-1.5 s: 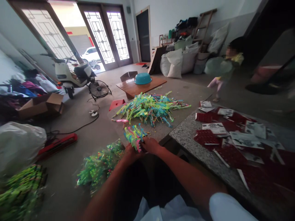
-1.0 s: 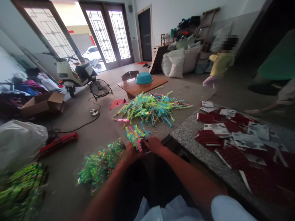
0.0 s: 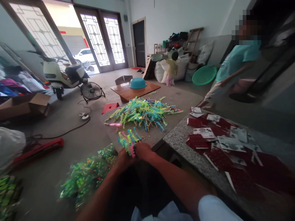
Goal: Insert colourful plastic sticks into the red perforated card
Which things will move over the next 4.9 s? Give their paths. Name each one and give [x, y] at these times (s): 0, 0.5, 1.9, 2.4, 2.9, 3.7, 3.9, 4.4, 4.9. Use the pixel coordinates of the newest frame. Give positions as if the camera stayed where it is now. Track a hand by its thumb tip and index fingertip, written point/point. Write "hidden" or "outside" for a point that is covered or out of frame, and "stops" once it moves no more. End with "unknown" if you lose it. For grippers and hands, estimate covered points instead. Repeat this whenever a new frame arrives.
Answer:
small bunch of lime plastic sticks: hidden hidden [155, 136] [161, 130] [146, 131] [150, 133] [147, 135] [152, 140] [146, 140]
right hand: [136, 149]/[136, 149] [139, 152]/[138, 152] [160, 127]/[159, 126] [147, 136]/[148, 137] [144, 141]/[146, 139] [141, 145]/[140, 143] [141, 146]/[141, 143] [139, 147]/[137, 146] unknown

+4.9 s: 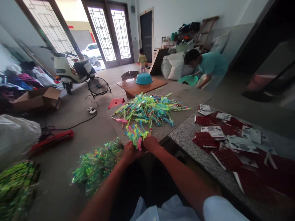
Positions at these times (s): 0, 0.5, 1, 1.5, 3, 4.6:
small bunch of lime plastic sticks: [152, 135] [146, 134] [141, 135] [140, 135] [146, 134] hidden

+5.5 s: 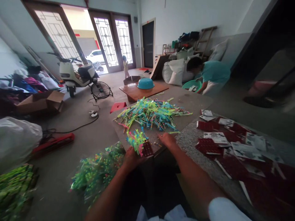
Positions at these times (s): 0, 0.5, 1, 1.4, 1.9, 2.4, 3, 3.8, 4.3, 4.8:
lime plastic stick: [173, 133] [175, 133] [168, 129] [159, 130] [159, 144] [151, 142] [144, 142] hidden hidden hidden
right hand: [157, 136]/[162, 139] [158, 134]/[160, 139] [161, 135]/[162, 140] [159, 140]/[159, 145] [146, 153]/[145, 154] [145, 153]/[144, 154] [145, 153]/[145, 153] [152, 131]/[152, 132] [150, 127]/[150, 131] [147, 153]/[147, 156]

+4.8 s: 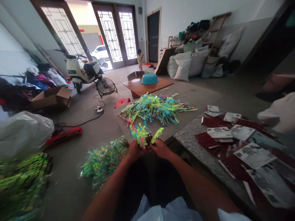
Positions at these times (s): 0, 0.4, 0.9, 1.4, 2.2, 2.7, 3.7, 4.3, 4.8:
lime plastic stick: [157, 135] [153, 139] [144, 141] hidden hidden hidden hidden hidden hidden
blue plastic sticks: hidden hidden hidden hidden [152, 125] [169, 128] [156, 123] stops
right hand: [150, 146]/[149, 149] [148, 149]/[149, 148] [147, 149]/[149, 149] [155, 130]/[155, 131] [156, 127]/[156, 129] [175, 127]/[176, 127] [151, 130]/[154, 131] [159, 131]/[159, 128] [157, 131]/[159, 133]

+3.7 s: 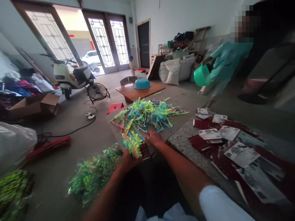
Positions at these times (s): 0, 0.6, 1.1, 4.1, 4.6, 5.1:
blue plastic sticks: [150, 128] [151, 130] [150, 130] hidden [156, 127] [160, 127]
right hand: [146, 136]/[149, 136] [153, 137]/[153, 134] [152, 136]/[153, 139] unknown

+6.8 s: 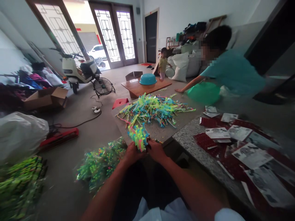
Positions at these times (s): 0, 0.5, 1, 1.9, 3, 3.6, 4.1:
right hand: [148, 147]/[145, 145] [147, 147]/[144, 144] [148, 147]/[146, 144] [147, 144]/[146, 144] [166, 120]/[165, 122] [158, 118]/[160, 116] [160, 131]/[161, 131]

